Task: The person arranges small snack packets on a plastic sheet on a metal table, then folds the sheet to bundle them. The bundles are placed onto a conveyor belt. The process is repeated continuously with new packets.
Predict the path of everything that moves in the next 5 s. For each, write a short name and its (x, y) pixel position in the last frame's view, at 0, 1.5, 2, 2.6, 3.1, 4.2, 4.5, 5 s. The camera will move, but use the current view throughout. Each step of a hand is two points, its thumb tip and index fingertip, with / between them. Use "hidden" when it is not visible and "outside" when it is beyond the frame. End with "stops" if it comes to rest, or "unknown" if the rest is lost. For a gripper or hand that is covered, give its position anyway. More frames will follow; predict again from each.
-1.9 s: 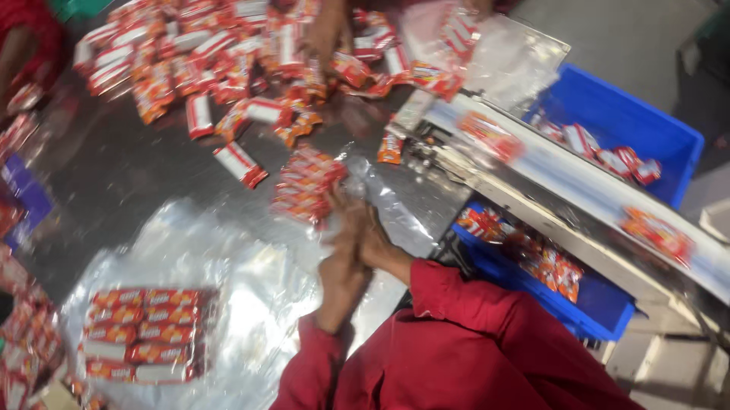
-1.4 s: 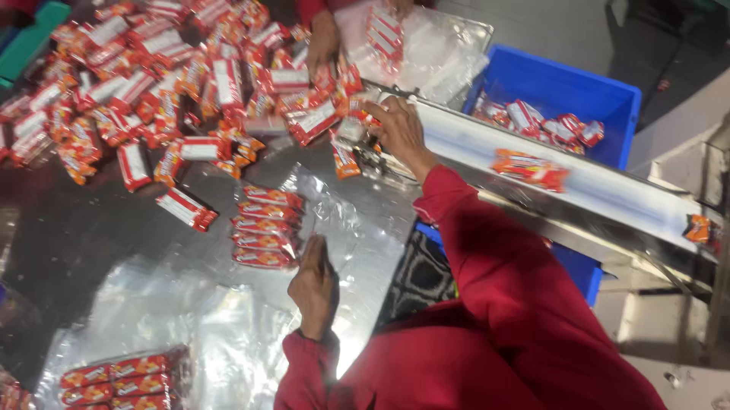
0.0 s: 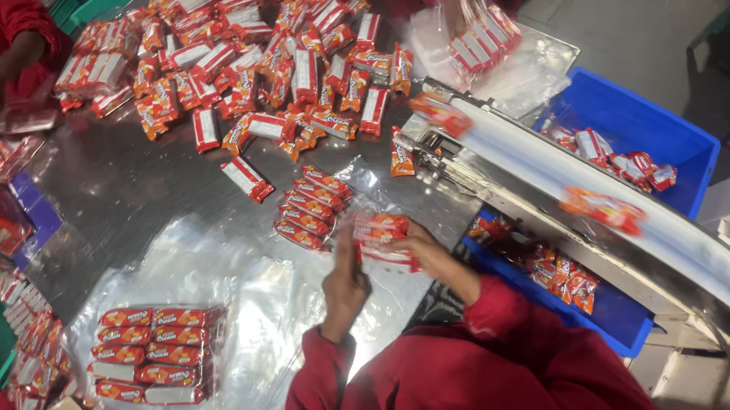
clear plastic bag: (342, 211) (317, 225) (303, 225) (169, 198) stops
clear plastic bag: hidden hidden hidden (360, 225) (375, 226) (380, 205) (341, 200) (361, 219)
bunch of red snack packets: (311, 207) (311, 207) (282, 205) (138, 185) stops
bunch of red snack packets: (383, 239) (351, 237) (349, 229) (150, 162) stops
bunch of red snack packets: hidden hidden hidden hidden hidden (458, 167) (415, 207) (395, 214)
left hand: (361, 276)/(350, 233) (353, 269)/(326, 236) (371, 276)/(360, 233) (376, 292)/(351, 264) (379, 276)/(370, 269) (368, 240)/(366, 234) (357, 251)/(355, 242) (335, 240)/(331, 235)
right hand: (389, 251)/(384, 220) (370, 280)/(369, 239) (386, 267)/(383, 235) (363, 249)/(343, 216) (533, 162)/(550, 134) (453, 199)/(473, 175) (411, 249)/(427, 195) (394, 250)/(403, 204)

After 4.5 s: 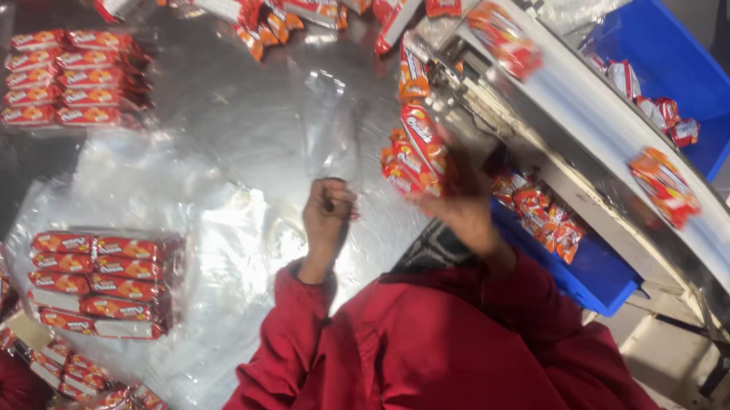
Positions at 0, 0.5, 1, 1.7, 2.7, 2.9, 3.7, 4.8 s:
clear plastic bag: (331, 137) (352, 161) (340, 181) (360, 155) (347, 148) (343, 155) (330, 152) (321, 159)
bunch of red snack packets: (416, 154) (391, 158) (337, 186) (360, 146) (345, 127) (340, 136) (300, 133) (300, 133)
bunch of red snack packets: hidden hidden hidden (517, 85) (364, 177) (332, 168) (289, 172) (289, 172)
bunch of red snack packets: hidden hidden hidden hidden hidden hidden (528, 47) (352, 169)
left hand: (346, 196)/(344, 186) (321, 183)/(316, 177) (374, 252)/(381, 203) (369, 224)/(372, 185) (360, 218)/(349, 177) (384, 236)/(392, 193) (357, 206)/(347, 155) (361, 220)/(357, 173)
right hand: (407, 201)/(431, 140) (387, 198)/(402, 146) (360, 193)/(365, 162) (519, 121)/(533, 78) (369, 214)/(373, 171) (354, 191)/(360, 159) (491, 81)/(507, 43) (370, 180)/(382, 145)

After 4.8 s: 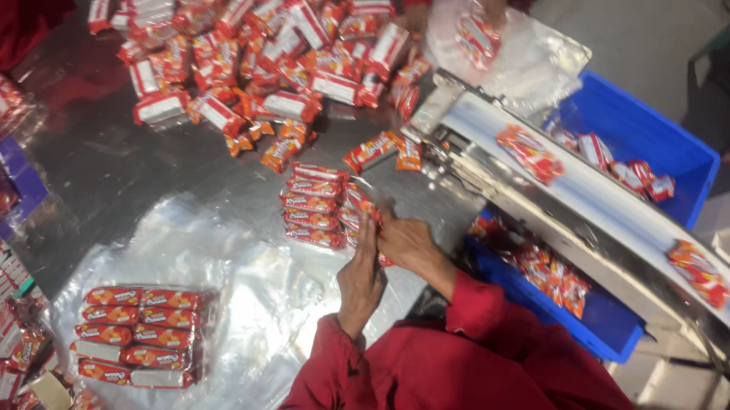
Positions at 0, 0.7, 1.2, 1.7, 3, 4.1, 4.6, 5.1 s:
clear plastic bag: (336, 211) (308, 200) (314, 215) (300, 220) (159, 171) stops
clear plastic bag: hidden hidden hidden hidden hidden (350, 235) (336, 231) (364, 221)
bunch of red snack packets: (315, 194) (315, 194) (315, 194) (286, 189) hidden (123, 153) (123, 153) hidden
bunch of red snack packets: (313, 229) (313, 229) (313, 229) (274, 225) hidden hidden hidden hidden
bunch of red snack packets: (363, 219) (346, 205) (346, 205) (331, 208) hidden hidden hidden hidden
bunch of red snack packets: hidden (271, 71) (381, 250) (342, 241) hidden hidden hidden hidden
bunch of red snack packets: hidden hidden hidden hidden (414, 247) (394, 236) (397, 274) (390, 225)
left hand: (371, 265)/(368, 222) (366, 268)/(365, 237) (357, 268)/(334, 233) (359, 279)/(350, 231) (286, 291)/(281, 286) (368, 267)/(367, 266) (353, 266)/(342, 247) (383, 288)/(383, 263)
right hand: (378, 229)/(388, 199) (280, 117)/(271, 79) (388, 256)/(387, 235) (372, 263)/(362, 238) (408, 257)/(406, 231) (388, 257)/(403, 201) (398, 281)/(386, 242) (381, 243)/(392, 225)

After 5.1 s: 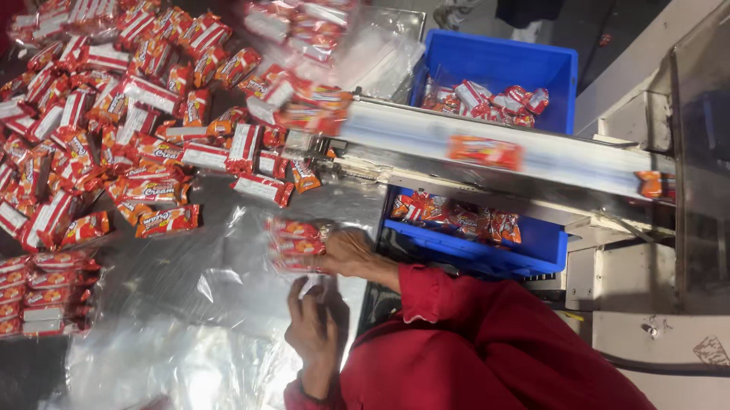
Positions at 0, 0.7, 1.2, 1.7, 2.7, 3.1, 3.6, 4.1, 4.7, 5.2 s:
clear plastic bag: (279, 251) (265, 248) (184, 288) (175, 276) (181, 256) (201, 243) (208, 230) (223, 244) (209, 231) (123, 281)
bunch of red snack packets: (298, 245) (282, 242) (282, 242) (224, 246) (212, 242) (212, 242) (212, 242) (212, 242) (212, 242) (184, 261)
bunch of red snack packets: hidden (437, 132) (287, 279) (209, 282) (225, 283) (225, 283) (225, 283) (225, 283) (225, 283) hidden
bunch of red snack packets: hidden hidden hidden hidden (361, 117) (335, 267) (299, 243) (286, 243) (286, 243) (253, 243)
bunch of red snack packets: hidden hidden hidden hidden hidden hidden hidden (335, 117) (309, 280) (251, 274)
left hand: (323, 303)/(311, 281) (305, 299)/(287, 279) (323, 294)/(292, 265) (322, 307)/(298, 268) (317, 301)/(304, 274) (322, 300)/(295, 269) (316, 270)/(294, 247) (326, 302)/(314, 272) (324, 297)/(293, 260) (285, 334)/(264, 330)
right hand: (307, 263)/(313, 242) (423, 167)/(430, 133) (312, 282)/(299, 257) (284, 296)/(264, 266) (362, 159)/(363, 109) (334, 283)/(318, 254) (359, 182)/(362, 151) (350, 149)/(353, 111) (327, 290)/(311, 261) (273, 280)/(262, 253)

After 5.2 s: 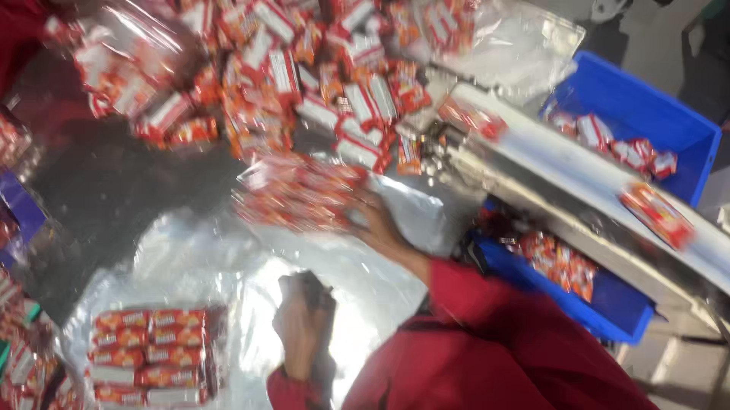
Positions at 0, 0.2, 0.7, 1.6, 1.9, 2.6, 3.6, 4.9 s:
clear plastic bag: (302, 194) (171, 187) (171, 187) (171, 187) (171, 187) (171, 187) (171, 187) hidden
clear plastic bag: (371, 245) (327, 226) (337, 219) (329, 224) (339, 228) (341, 216) (305, 210) (364, 208)
bunch of red snack packets: (274, 182) (163, 168) hidden hidden hidden hidden hidden hidden
bunch of red snack packets: (333, 188) (216, 182) hidden hidden hidden hidden hidden hidden
bunch of red snack packets: (319, 216) (200, 216) hidden hidden hidden hidden hidden hidden
bunch of red snack packets: hidden hidden hidden (523, 93) (395, 152) (394, 190) (355, 224) (375, 209)
left hand: (334, 284)/(316, 272) (323, 285)/(314, 277) (368, 256)/(363, 253) (360, 262)/(362, 258) (375, 267)/(367, 265) (369, 258)/(362, 258) (305, 244)/(310, 245) (385, 270)/(376, 233)
right hand: (337, 230)/(336, 201) (322, 230)/(308, 189) (471, 189)/(478, 159) (509, 146)/(525, 91) (406, 176)/(407, 126) (398, 219)/(405, 169) (368, 263)/(370, 211) (491, 139)/(493, 103)

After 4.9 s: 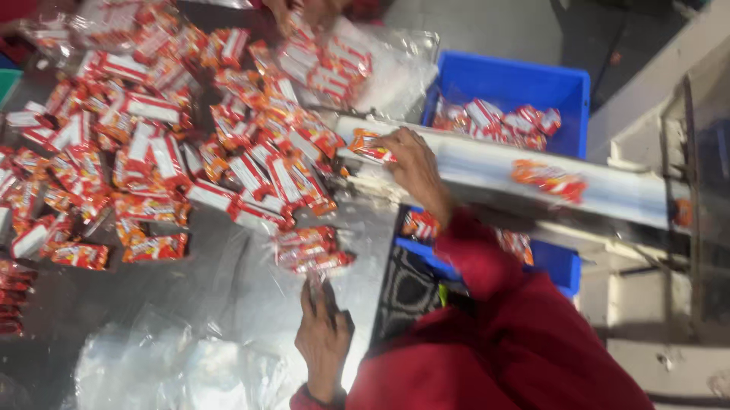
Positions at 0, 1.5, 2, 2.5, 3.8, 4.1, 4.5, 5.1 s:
clear plastic bag: (299, 253) (276, 263) (253, 278) (254, 275) (268, 282) (265, 274) (266, 278) (251, 281)
bunch of red snack packets: (310, 251) (250, 257) (223, 264) stops
bunch of red snack packets: (372, 146) (251, 287) (214, 303) stops
bunch of red snack packets: hidden hidden hidden (346, 129) (288, 226) (301, 233) (219, 198) (333, 286)
left hand: (336, 305)/(318, 273) (337, 314)/(331, 275) (308, 305)/(292, 269) (296, 301)/(288, 278) (306, 317)/(295, 286) (305, 326)/(296, 294) (300, 324)/(254, 301) (312, 325)/(281, 288)
right hand: (393, 158)/(382, 128) (287, 300)/(285, 269) (421, 206)/(422, 183) (344, 144)/(356, 121) (308, 255)/(287, 237) (314, 255)/(303, 224) (238, 225)/(209, 188) (332, 285)/(312, 271)

